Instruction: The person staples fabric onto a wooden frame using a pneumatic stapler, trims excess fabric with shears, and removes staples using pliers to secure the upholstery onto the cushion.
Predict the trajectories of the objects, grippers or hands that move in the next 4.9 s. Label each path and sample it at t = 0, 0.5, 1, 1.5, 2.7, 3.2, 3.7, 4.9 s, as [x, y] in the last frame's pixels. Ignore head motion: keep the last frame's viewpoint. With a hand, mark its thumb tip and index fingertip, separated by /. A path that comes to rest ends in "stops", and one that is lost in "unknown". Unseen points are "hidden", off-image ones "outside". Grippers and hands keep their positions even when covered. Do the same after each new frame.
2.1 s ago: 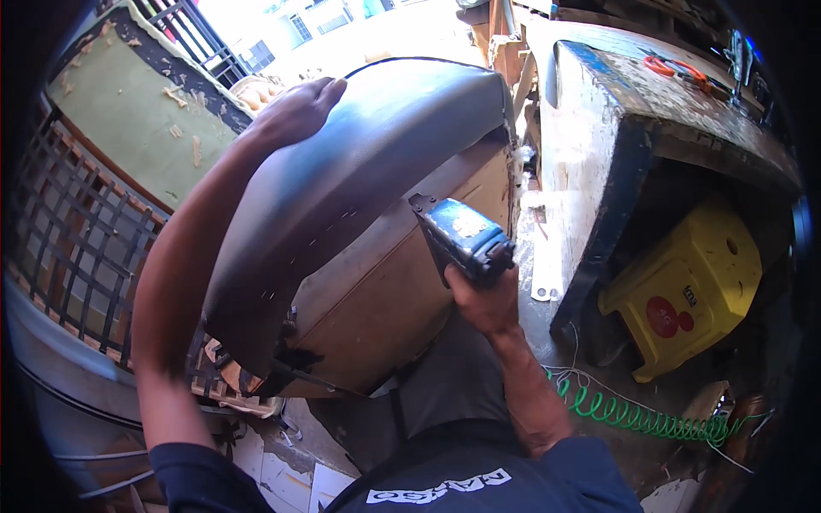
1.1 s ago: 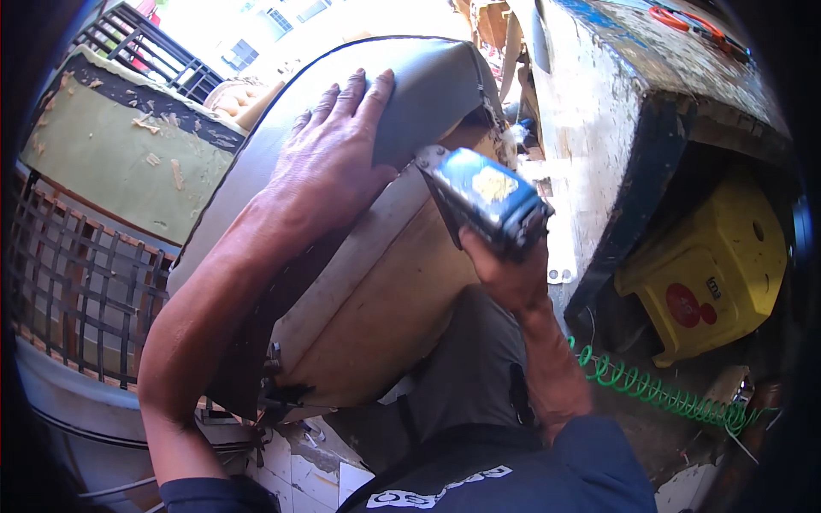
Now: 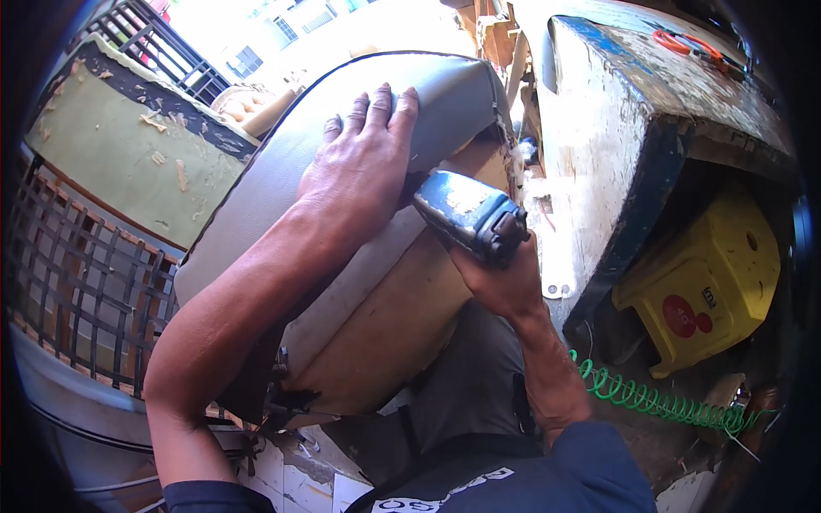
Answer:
wooden seat frame with grey-brown upholstery: [359, 237] [356, 239] [353, 253] [330, 268] [377, 226] [385, 215] [384, 215] [377, 213]
blue pneumatic stapler with green hose: [468, 215] [472, 207] [454, 241] [446, 256] [551, 176] [531, 146] [533, 147] [536, 213]
left hand: [401, 173]/[402, 91] [393, 192]/[400, 93] [422, 138]/[408, 95] [422, 125]/[411, 90] [460, 118]/[445, 65] [443, 138]/[445, 61] [439, 145]/[449, 61] [482, 168]/[498, 172]
right hand: [450, 244]/[456, 233] [458, 240]/[463, 231] [435, 270]/[440, 257] [424, 287]/[433, 277] [529, 210]/[528, 190] [521, 171]/[519, 162] [519, 175]/[518, 160] [529, 236]/[530, 223]

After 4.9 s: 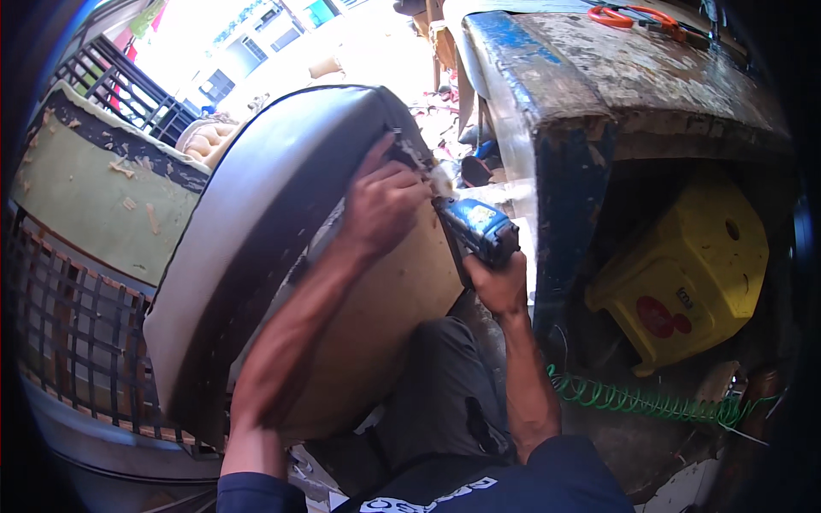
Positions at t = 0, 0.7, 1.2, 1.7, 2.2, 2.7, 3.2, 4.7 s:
blue pneumatic stapler with green hose: [476, 231] [472, 273] [456, 192] [483, 281] [461, 335] [549, 425] [551, 411] [565, 414]
small wooden staple box: [718, 387] [718, 387] [718, 387] [718, 387] [718, 387] [718, 387] [718, 387] [672, 403]
left hand: [407, 194]/[425, 195] [383, 171]/[395, 175] [376, 155]/[387, 158] [390, 223]/[402, 219] [420, 387]/[398, 347] [475, 494]/[447, 483] [517, 456]/[511, 455] [543, 455]/[528, 456]
right hand: [468, 257]/[472, 241] [465, 298]/[471, 297] [440, 218]/[450, 203] [473, 304]/[473, 291] [465, 362]/[451, 363] [591, 400]/[569, 371] [578, 386]/[573, 388] [691, 403]/[699, 402]

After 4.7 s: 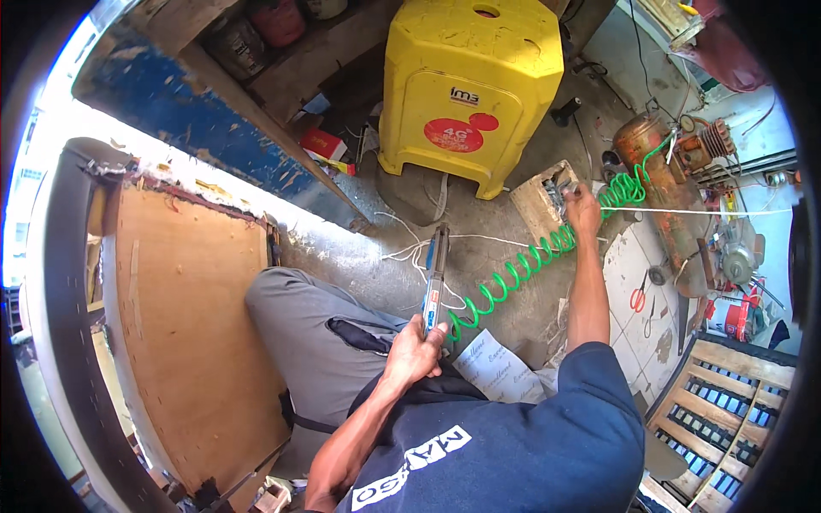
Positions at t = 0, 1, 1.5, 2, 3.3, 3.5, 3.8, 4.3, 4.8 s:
wooden seat frame with grey-brown upholstery: [122, 327] [122, 327] [122, 327] [122, 327] [145, 314] [152, 320] [153, 321] [151, 327] [150, 331]
blue pneumatic stapler with green hose: [435, 276] [427, 282] [417, 284] [418, 274] hidden hidden hidden [500, 13] [500, 13]
orange-handled pliers: outside outside outside outside outside hidden hidden [134, 312] [115, 302]
small wooden staple box: [548, 201] [548, 230] stops
strip of metal staples: [568, 192] [434, 243] hidden hidden hidden hidden hidden hidden hidden
left hand: [445, 326]/[436, 335] [454, 316]/[444, 321] [442, 321]/[431, 326] [349, 317]/[353, 300] [119, 489]/[97, 467] [114, 494]/[99, 476] [118, 500]/[103, 482] [125, 509]/[107, 485] [127, 508]/[109, 486]
right hand: [569, 192]/[578, 187] [442, 245]/[441, 234] [429, 249]/[429, 229] [451, 231]/[418, 250] outside unknown

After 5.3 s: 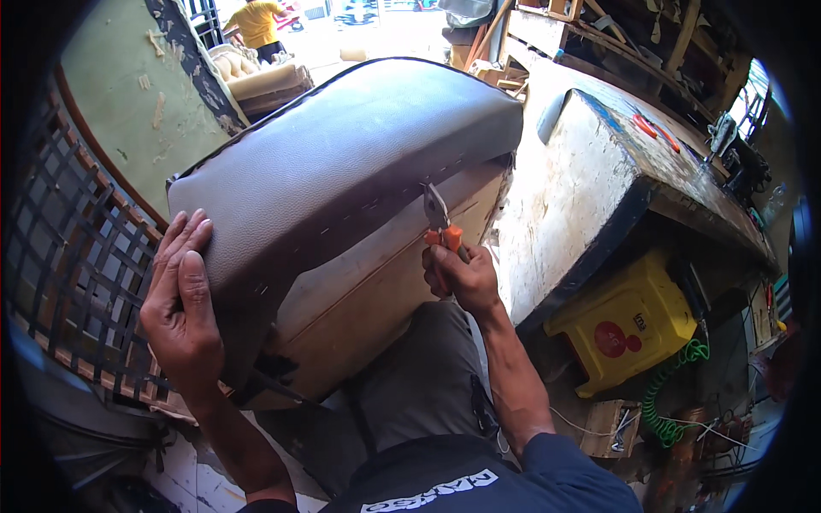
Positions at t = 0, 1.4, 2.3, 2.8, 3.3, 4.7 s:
wooden seat frame with grey-brown upholstery: [357, 231] [339, 229] [317, 255] [314, 248] [320, 252] [336, 244]
orange-handled pliers: [441, 231] [437, 232] [349, 339] [334, 317] [413, 391] [417, 349]
left hand: [184, 253]/[199, 221] [185, 263]/[206, 234] [200, 280]/[206, 254] [207, 276]/[212, 252] [206, 271]/[213, 249] [262, 309]/[264, 284]
right hand: [434, 250]/[426, 245] [426, 248]/[447, 281] [344, 366]/[346, 350] [320, 351]/[344, 355] [391, 415]/[387, 391] [406, 375]/[416, 360]

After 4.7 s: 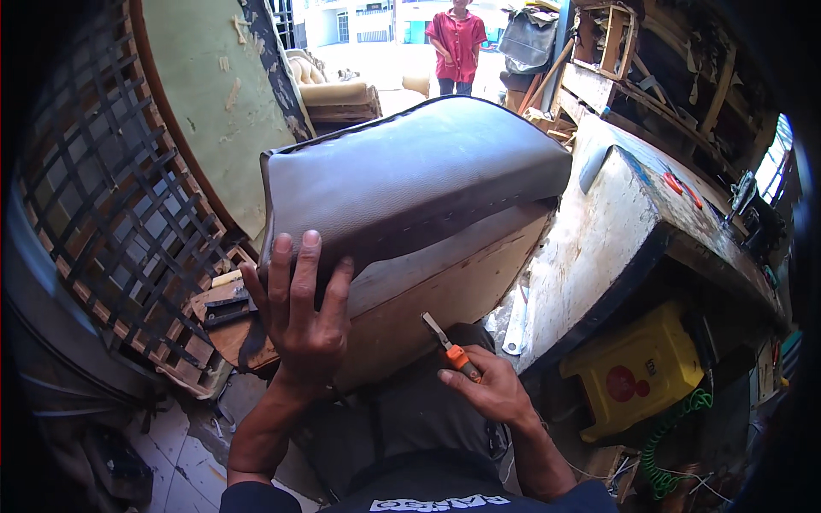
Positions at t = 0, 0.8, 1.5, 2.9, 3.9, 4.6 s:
wooden seat frame with grey-brown upholstery: [410, 244] [425, 232] [424, 221] [401, 253] [442, 246] [479, 233]
orange-handled pliers: [455, 354] [549, 335] [704, 200] [702, 219] stops
left hand: [333, 284]/[345, 262] [376, 335]/[366, 337] [317, 271]/[283, 263] [223, 281]/[199, 266] [523, 290]/[555, 261] [581, 280]/[577, 272]
right hand: [443, 374]/[451, 364] [537, 355]/[542, 344] [697, 194]/[710, 194] [558, 293]/[554, 288] [538, 306]/[574, 272] [524, 294]/[574, 278]

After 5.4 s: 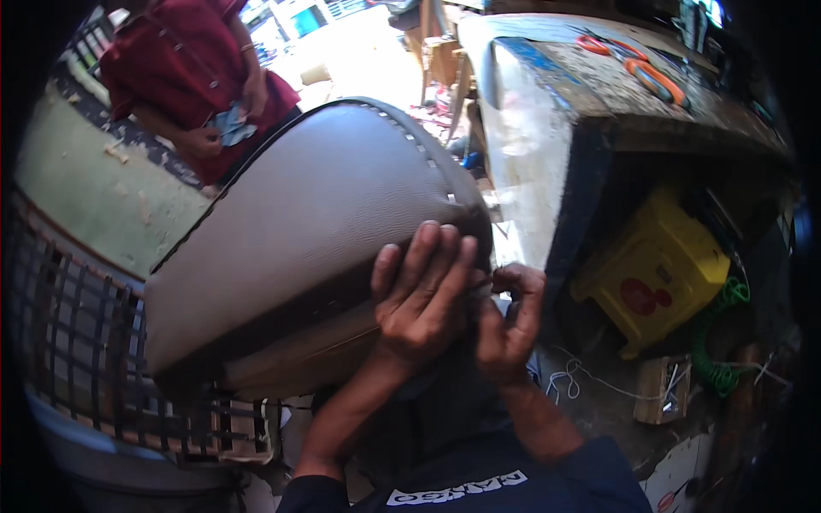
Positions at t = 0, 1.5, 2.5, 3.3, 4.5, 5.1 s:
wooden seat frame with grey-brown upholstery: [321, 269] [307, 272] [288, 269] [299, 258] [335, 274] [328, 275]
blue pneumatic stapler with green hose: [711, 218] [711, 218] [711, 218] [711, 218] [711, 218] [705, 252]
left hand: [466, 270]/[463, 239] [403, 251]/[425, 200] [416, 278]/[442, 243] [411, 286]/[431, 254] [381, 279]/[398, 256] [397, 273]/[419, 251]
right hand: [488, 301]/[500, 269] [464, 251]/[475, 275] [470, 252]/[485, 270] [453, 243]/[473, 263] [711, 259]/[726, 239] [694, 270]/[705, 252]

